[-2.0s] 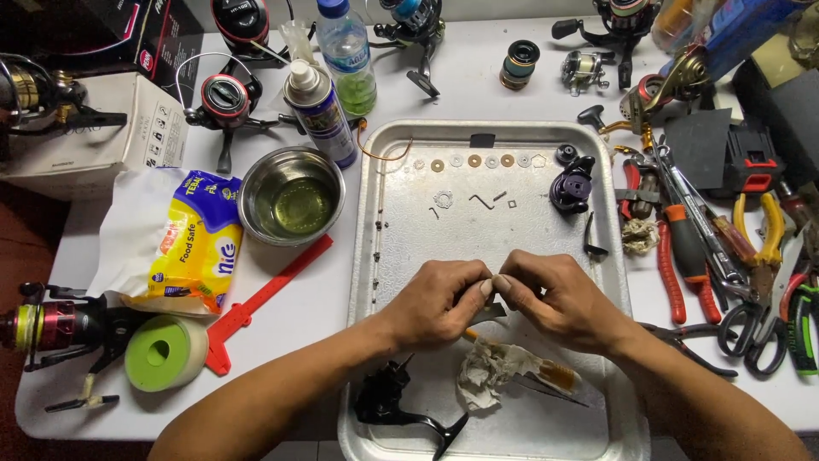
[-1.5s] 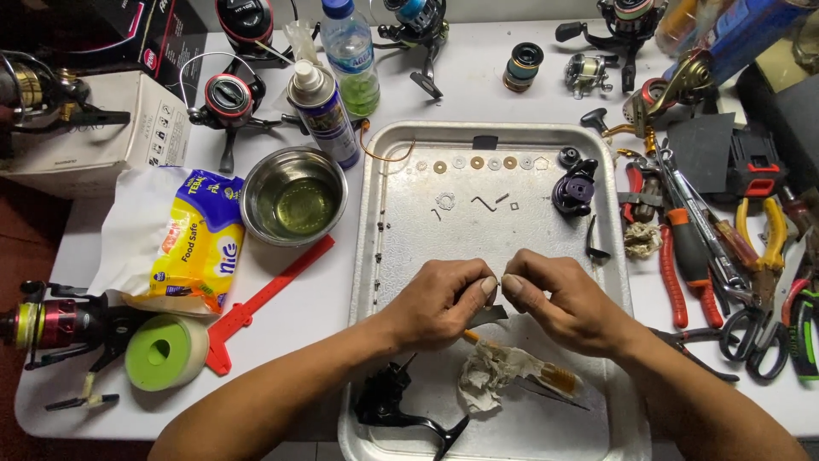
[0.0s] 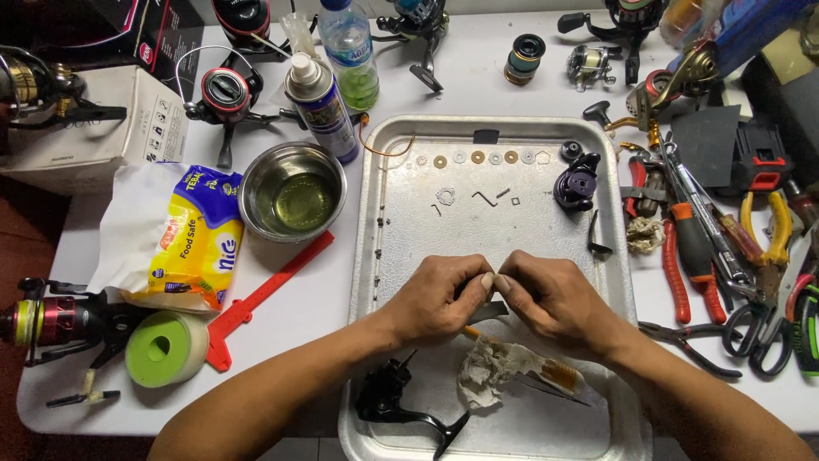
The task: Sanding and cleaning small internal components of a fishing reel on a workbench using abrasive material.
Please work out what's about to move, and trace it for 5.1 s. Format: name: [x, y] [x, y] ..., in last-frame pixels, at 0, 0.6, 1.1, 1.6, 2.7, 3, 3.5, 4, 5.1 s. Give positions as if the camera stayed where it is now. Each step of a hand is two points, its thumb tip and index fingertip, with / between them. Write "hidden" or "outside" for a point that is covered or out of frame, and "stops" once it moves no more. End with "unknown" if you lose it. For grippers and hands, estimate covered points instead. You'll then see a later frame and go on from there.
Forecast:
right hand: [499, 278]/[501, 292] [499, 273]/[500, 285] [500, 275]/[500, 288] [513, 259]/[510, 275] [502, 276]/[504, 288] [503, 275]/[505, 287] [503, 283]/[508, 297] [509, 273]/[513, 287] [503, 281]/[498, 292]

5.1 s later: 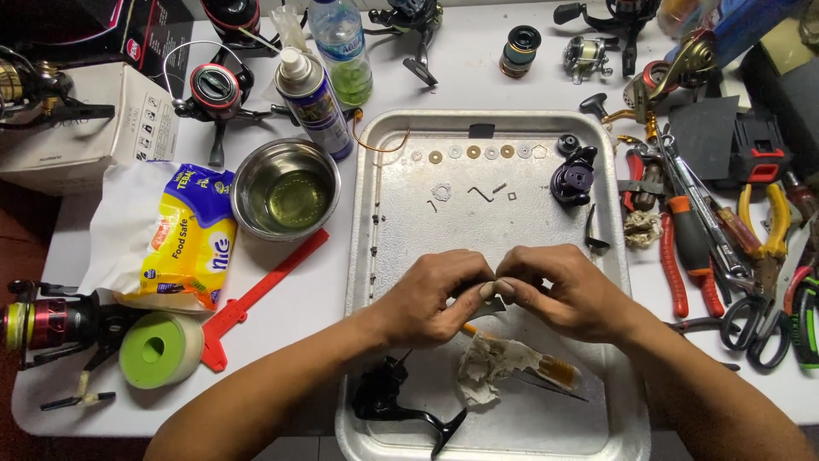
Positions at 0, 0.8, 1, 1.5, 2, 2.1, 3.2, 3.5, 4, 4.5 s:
right hand: [499, 278]/[495, 290] [498, 279]/[503, 298] [496, 278]/[501, 298] [500, 273]/[502, 289] [497, 275]/[497, 288] [497, 273]/[498, 288] [499, 273]/[505, 287] [500, 275]/[504, 292] [503, 278]/[509, 298] [511, 289]/[515, 306]

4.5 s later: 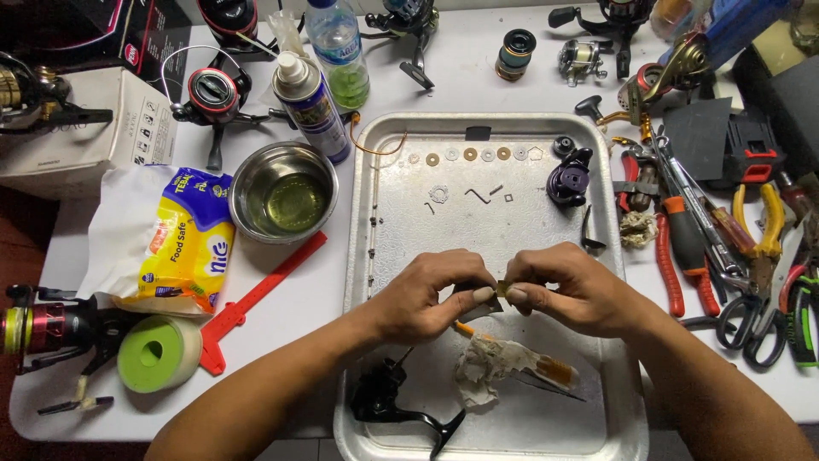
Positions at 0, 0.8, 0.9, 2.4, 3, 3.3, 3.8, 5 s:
small folded piece of sandpaper: [502, 289] [498, 308] [495, 308] [495, 313] [517, 301] [498, 309] stops
tiny metal reel part: [495, 289] hidden hidden hidden [500, 309] hidden hidden hidden
left hand: [492, 287]/[499, 299] [496, 303]/[504, 312] [494, 306]/[501, 315] [492, 311]/[495, 319] [497, 306]/[496, 317] [495, 305]/[492, 316] stops
right hand: [507, 288]/[512, 305] [501, 300]/[514, 310] [498, 304]/[511, 314] [498, 312]/[509, 314] [516, 295]/[509, 303] [503, 308]/[505, 312] [498, 303]/[505, 307] [501, 301]/[506, 305]

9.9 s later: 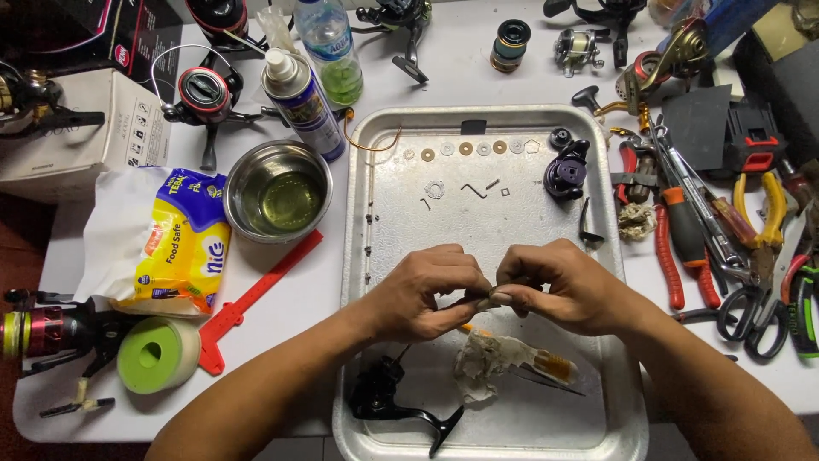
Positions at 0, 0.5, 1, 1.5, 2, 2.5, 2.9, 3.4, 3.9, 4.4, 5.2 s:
small folded piece of sandpaper: [493, 293] [506, 276] [492, 299] [502, 291] [500, 280] [500, 325] [507, 289] [510, 288] hidden hidden [488, 290]
tiny metal reel part: hidden [498, 300] [496, 297] [494, 295] [498, 300] [500, 310] [495, 294] [495, 293] [487, 271] [486, 273] [491, 287]
left hand: [486, 300]/[489, 305] [491, 300]/[497, 303] [486, 299]/[495, 302] [488, 298]/[494, 295] [494, 303]/[503, 304] [492, 307]/[499, 313] [490, 296]/[499, 296] [483, 295]/[493, 290] [483, 274]/[488, 274] [481, 275]/[483, 277] [486, 292]/[491, 293]
right hand: [496, 292]/[503, 298] [509, 277]/[513, 288] [494, 297]/[501, 300] [503, 291]/[508, 297] [504, 280]/[511, 286] [496, 329]/[521, 319] [509, 273]/[522, 288] [507, 289]/[515, 280] [517, 245]/[490, 246] [496, 274]/[489, 275] [492, 292]/[503, 297]

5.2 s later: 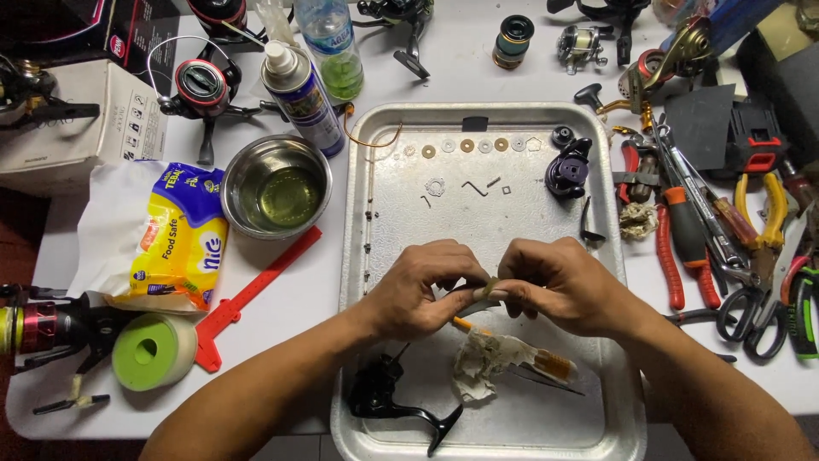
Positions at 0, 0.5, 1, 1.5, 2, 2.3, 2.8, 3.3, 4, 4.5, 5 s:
small folded piece of sandpaper: [489, 288] [501, 269] [487, 289] [487, 289] [495, 286] [492, 290] [491, 292] [496, 289] [494, 292] [498, 293] [504, 273]
right hand: [493, 291]/[504, 295] [503, 275]/[514, 284] [490, 294]/[501, 296] [489, 291]/[500, 293] [496, 286]/[505, 296] [493, 290]/[500, 292] [492, 291]/[504, 296] [494, 290]/[506, 295] [494, 292]/[508, 297] [499, 294]/[509, 298] [507, 272]/[513, 277]

